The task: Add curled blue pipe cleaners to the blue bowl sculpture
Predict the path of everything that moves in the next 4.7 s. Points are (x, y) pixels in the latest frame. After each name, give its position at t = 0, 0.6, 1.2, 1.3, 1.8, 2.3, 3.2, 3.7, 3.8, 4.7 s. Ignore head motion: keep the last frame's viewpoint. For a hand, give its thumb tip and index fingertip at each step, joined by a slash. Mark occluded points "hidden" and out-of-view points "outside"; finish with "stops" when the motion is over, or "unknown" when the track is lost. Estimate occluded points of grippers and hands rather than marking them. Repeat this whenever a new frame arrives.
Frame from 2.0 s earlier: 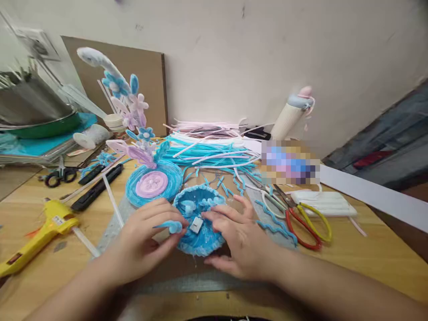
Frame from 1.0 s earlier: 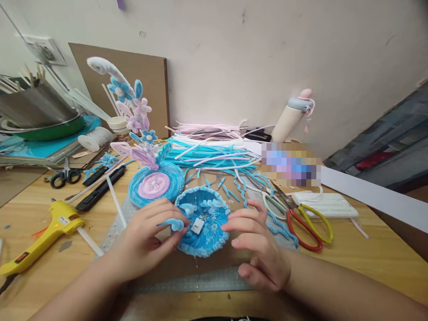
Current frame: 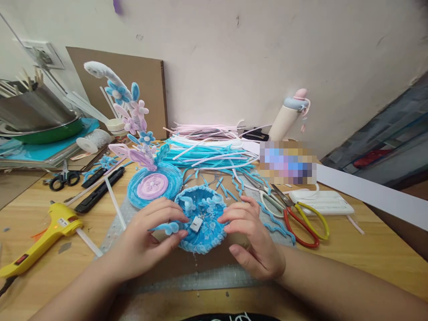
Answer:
curled blue pipe cleaner: (168, 228) (170, 231) (180, 228) (180, 225) (175, 220) (173, 214) (176, 220) (181, 218) (183, 220) (180, 229)
right hand: (233, 248)/(225, 236) (231, 246)/(223, 234) (231, 245)/(223, 234) (230, 244)/(222, 234) (211, 249)/(214, 236) (214, 243)/(214, 236) (213, 246)/(213, 237) (213, 244)/(215, 240) (214, 244)/(216, 240) (214, 246)/(213, 237)

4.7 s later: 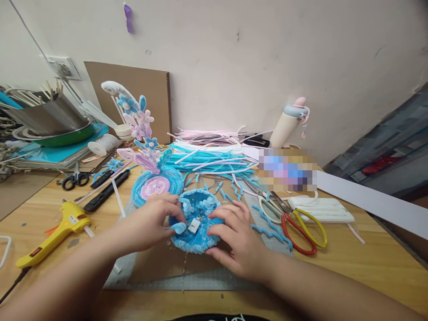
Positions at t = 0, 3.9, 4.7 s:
yellow hot glue gun: (62, 231) (165, 287) (162, 285)
curled blue pipe cleaner: (178, 228) (186, 220) (186, 220)
curled blue pipe cleaner: (272, 234) (262, 251) (262, 252)
left hand: (180, 226)/(184, 229) outside/(169, 312) (151, 316)/(158, 306)
right hand: (210, 247)/(209, 238) (228, 258)/(236, 261) (230, 259)/(239, 263)

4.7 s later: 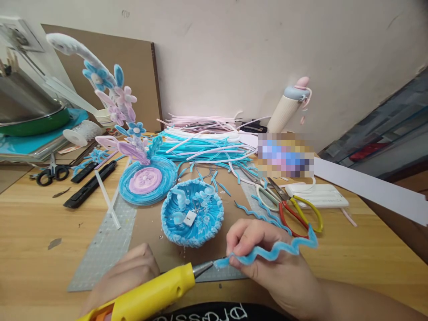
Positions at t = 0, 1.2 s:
curled blue pipe cleaner: (269, 252) (253, 233)
left hand: outside/(148, 314) outside/(161, 307)
right hand: (229, 259)/(240, 264) (231, 249)/(237, 245)

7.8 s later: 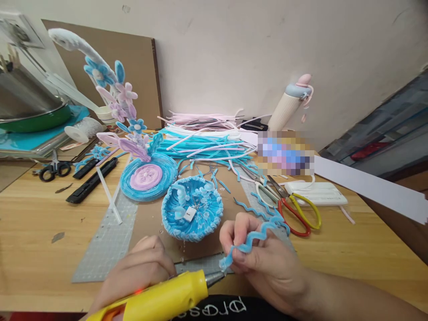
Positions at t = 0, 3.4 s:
yellow hot glue gun: (164, 299) (38, 230)
curled blue pipe cleaner: (255, 235) (276, 197)
left hand: outside/(179, 314) (140, 286)/(151, 252)
right hand: (234, 253)/(242, 249) (244, 198)/(253, 200)

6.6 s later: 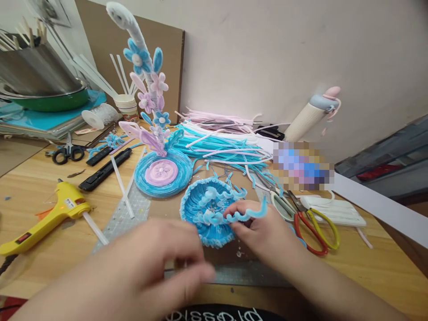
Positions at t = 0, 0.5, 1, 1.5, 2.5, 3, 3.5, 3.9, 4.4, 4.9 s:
curled blue pipe cleaner: (211, 218) (211, 218) (210, 219) (207, 216) (207, 213) (207, 212) (208, 212) (206, 210) (211, 221) (211, 221)
curled blue pipe cleaner: (245, 215) (239, 220) (233, 227) (237, 213) (237, 214) (236, 213) (234, 210) (234, 210) (234, 210) (230, 213)
left hand: (213, 265)/(193, 289) (189, 206)/(195, 193) (200, 217)/(199, 219) (203, 219)/(205, 222) (204, 219)/(206, 221) (205, 218)/(212, 204) (204, 216)/(211, 201) (206, 217)/(212, 203) (194, 195)/(196, 192) (212, 204)/(221, 178)

